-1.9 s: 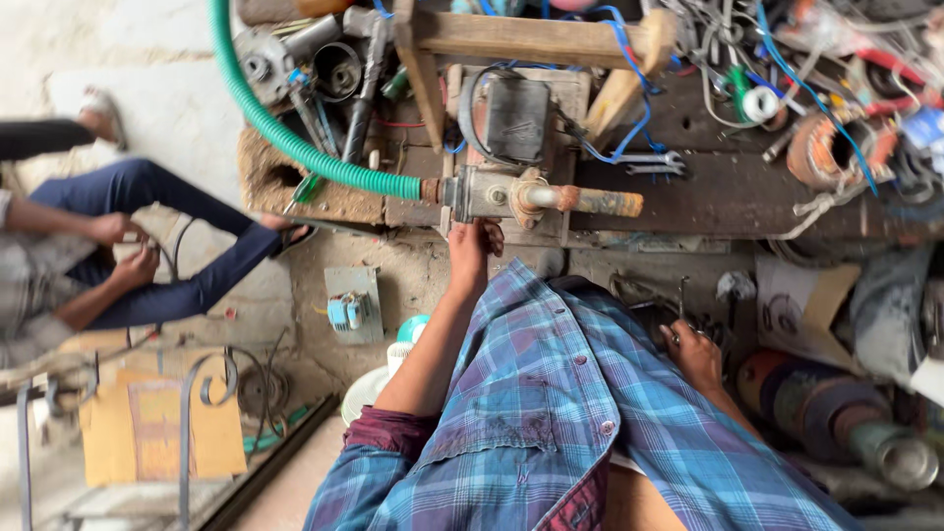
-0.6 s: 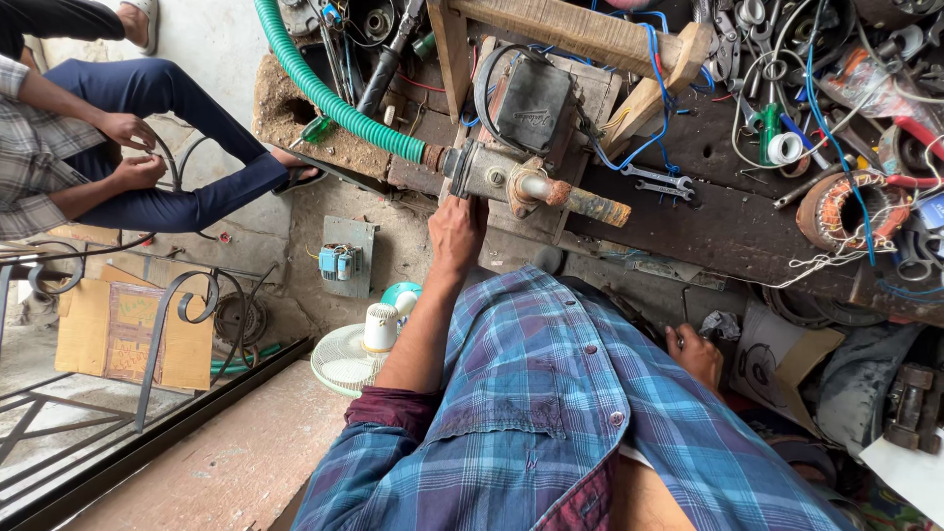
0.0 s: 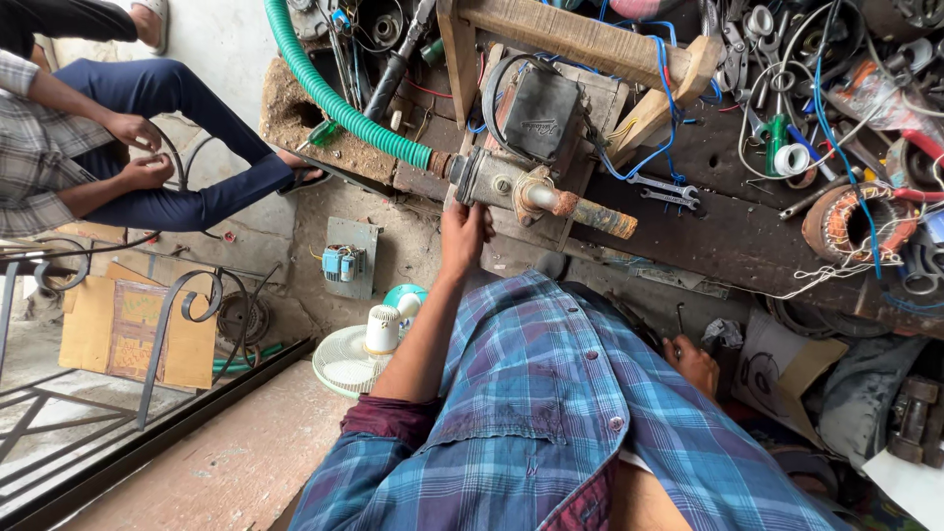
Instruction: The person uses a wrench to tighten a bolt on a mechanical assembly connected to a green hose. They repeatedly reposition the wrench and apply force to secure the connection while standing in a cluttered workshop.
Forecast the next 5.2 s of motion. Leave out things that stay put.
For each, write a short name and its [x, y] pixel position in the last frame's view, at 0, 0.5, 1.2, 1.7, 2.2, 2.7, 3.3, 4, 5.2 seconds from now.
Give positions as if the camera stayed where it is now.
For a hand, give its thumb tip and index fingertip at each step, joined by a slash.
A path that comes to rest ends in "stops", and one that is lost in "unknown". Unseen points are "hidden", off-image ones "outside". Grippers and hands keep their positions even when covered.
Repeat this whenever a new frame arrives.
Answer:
silver ring wrench: [681, 330] [686, 326] [685, 335] [695, 345] [701, 388] [647, 356] [533, 300] [570, 242] [574, 232]
left hand: [478, 199]/[485, 217] [481, 204]/[489, 214] [486, 206]/[494, 221] [584, 268]/[568, 286] [719, 221]/[692, 229] [596, 309]/[582, 311] [512, 247]/[506, 253] [453, 253]/[456, 254] [443, 240]/[443, 224]
right hand: [661, 337]/[674, 345] [670, 335]/[679, 345] [669, 342]/[676, 354] [677, 352]/[684, 360] [689, 388]/[695, 395] [650, 365]/[644, 379] [539, 332]/[543, 306] [572, 257]/[582, 253] [590, 244]/[605, 251]

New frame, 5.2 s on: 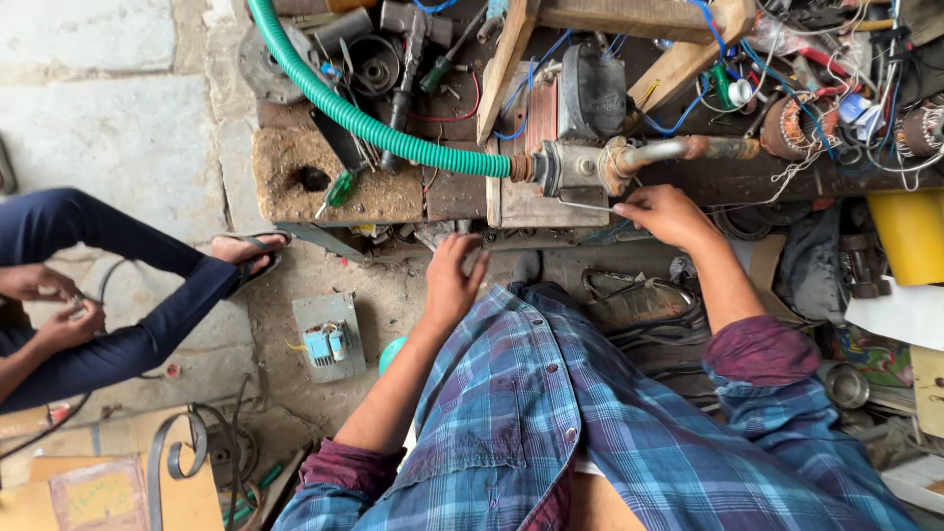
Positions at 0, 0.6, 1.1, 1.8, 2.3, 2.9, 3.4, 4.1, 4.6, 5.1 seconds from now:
silver ring wrench: [593, 207] [586, 207] [564, 220] [580, 238] [584, 245] [596, 224] [583, 227] [553, 267] [605, 274] hidden
left hand: [484, 257]/[477, 242] [550, 199]/[515, 159] [551, 196]/[516, 159] [536, 205]/[525, 173] [552, 223]/[557, 232] [566, 220]/[576, 221] [522, 237]/[527, 241] [499, 227]/[519, 239] [532, 219]/[538, 225] [510, 222]/[520, 225]
right hand: [615, 212]/[626, 214] [613, 211]/[625, 200] [553, 236]/[550, 239] [597, 272]/[593, 252] [605, 267]/[608, 260] [623, 237]/[632, 233] [582, 228]/[587, 222] [575, 299]/[577, 293] [618, 291]/[620, 287] [606, 249]/[610, 250]

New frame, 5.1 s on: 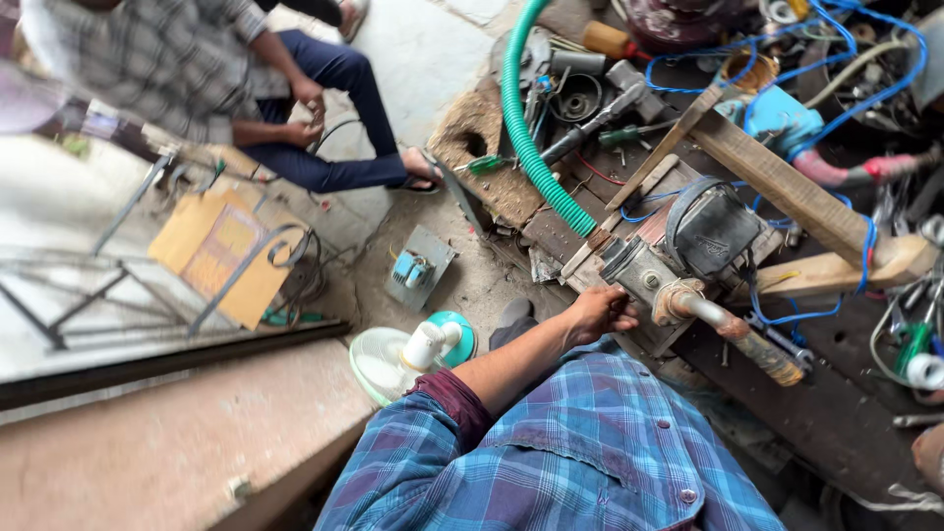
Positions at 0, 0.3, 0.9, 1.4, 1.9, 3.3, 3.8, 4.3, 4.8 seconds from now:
silver ring wrench: hidden hidden hidden [659, 338] [686, 326] [686, 331] [686, 331] [586, 286] [619, 330]
left hand: [618, 290]/[624, 299] [617, 282]/[620, 288] [630, 283]/[637, 294] [613, 307]/[616, 316] [522, 285]/[520, 293] [471, 290]/[462, 290] [465, 296]/[457, 298] [467, 295]/[459, 296] [600, 299]/[599, 304]
right hand: [683, 378]/[686, 385] [705, 363]/[708, 364] [727, 385]/[730, 387] [675, 363]/[686, 371] [690, 349]/[700, 361] [695, 348]/[710, 365] [700, 350]/[730, 366] [575, 281]/[583, 286] [599, 368]/[611, 344]

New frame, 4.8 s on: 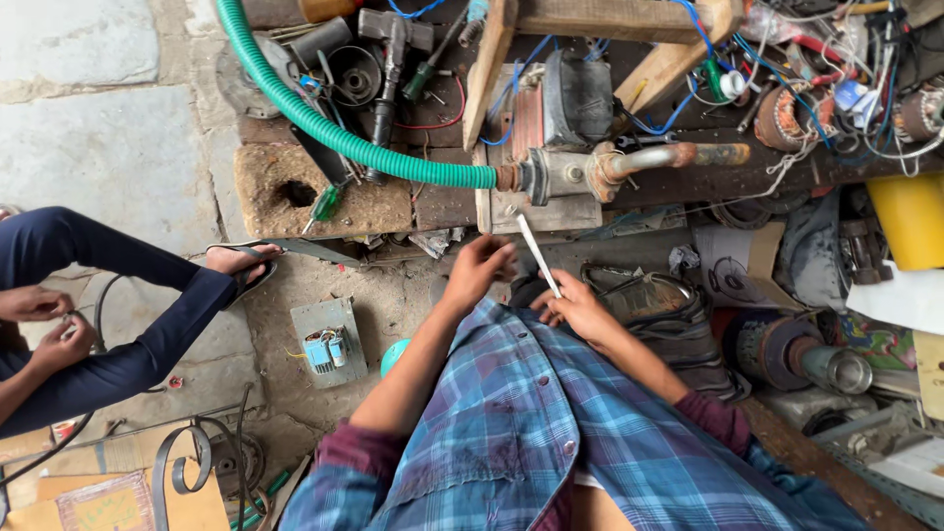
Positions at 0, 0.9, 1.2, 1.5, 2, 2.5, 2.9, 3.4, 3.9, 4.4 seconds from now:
silver ring wrench: [538, 257] [563, 246] [571, 222] [571, 220] [579, 218] [519, 215] [495, 210] [535, 242] [610, 268] [588, 243]
left hand: [506, 249]/[508, 252] [538, 221]/[533, 239] [534, 214]/[538, 218] [532, 214]/[536, 214] [535, 214]/[533, 217] [502, 231]/[520, 234] [441, 257]/[451, 260] [469, 247]/[466, 244] [544, 230]/[550, 235] [541, 223]/[540, 225]
right hand: [550, 299]/[542, 271] [593, 268]/[592, 256] [600, 237]/[602, 227] [600, 228]/[607, 217] [598, 229]/[605, 222] [483, 235]/[484, 228] [439, 231]/[448, 232] [492, 292]/[500, 286] [634, 281]/[628, 304] [631, 255]/[620, 250]

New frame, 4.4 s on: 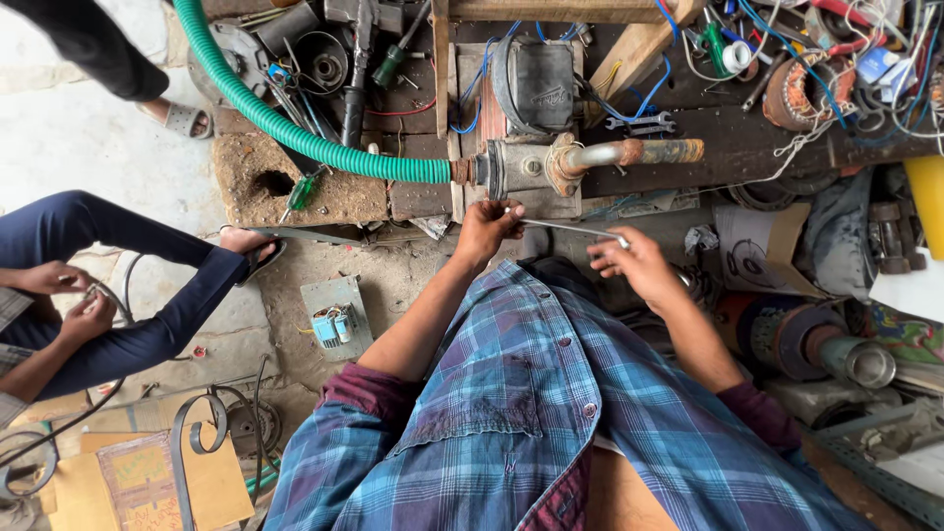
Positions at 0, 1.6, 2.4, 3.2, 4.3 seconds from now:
silver ring wrench: [569, 229] [567, 196] [486, 236] hidden [575, 213]
left hand: [522, 208]/[522, 210] [516, 190]/[519, 199] [450, 229]/[459, 228] [473, 242]/[478, 239] [542, 186]/[540, 194]
right hand: [612, 241]/[601, 236] [602, 200]/[602, 194] [499, 221]/[491, 215] [442, 220]/[443, 226] [619, 238]/[603, 242]

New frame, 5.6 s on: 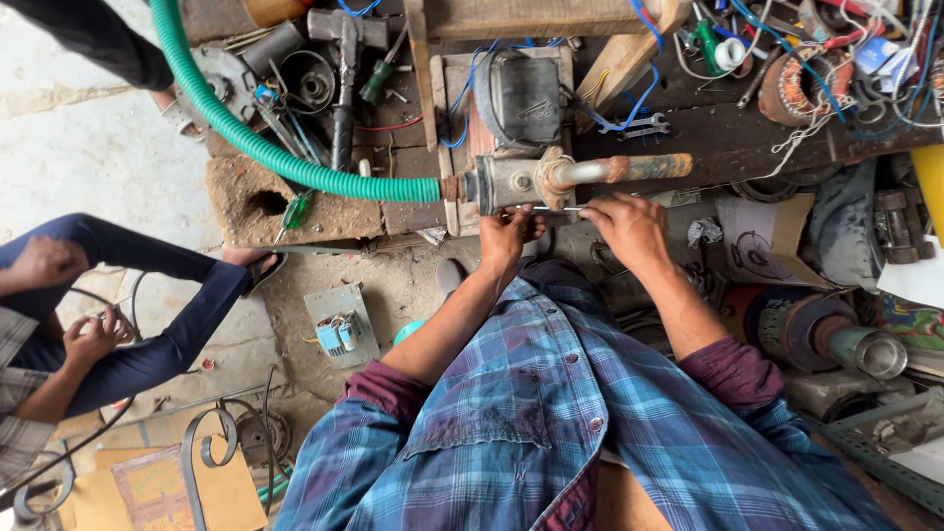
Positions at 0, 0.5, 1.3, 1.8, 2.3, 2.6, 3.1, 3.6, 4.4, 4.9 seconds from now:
silver ring wrench: [555, 209] [554, 216] [422, 238] hidden hidden hidden [560, 281] [552, 249] [549, 222] [558, 202]
left hand: [527, 206]/[532, 211] [514, 202]/[526, 210] [436, 230]/[441, 235] [447, 233]/[453, 234] [430, 248]/[439, 252] [517, 271]/[519, 257] [541, 279]/[531, 271] [514, 233]/[509, 231] [468, 206]/[451, 220] [523, 222]/[510, 227]
right hand: [582, 213]/[589, 206] [562, 226]/[574, 223] [397, 239]/[425, 243] [363, 253]/[387, 238] [457, 302]/[486, 293] [519, 280]/[534, 293] [571, 282]/[565, 269] [562, 260]/[570, 259] [558, 231]/[570, 229] [586, 214]/[600, 212]

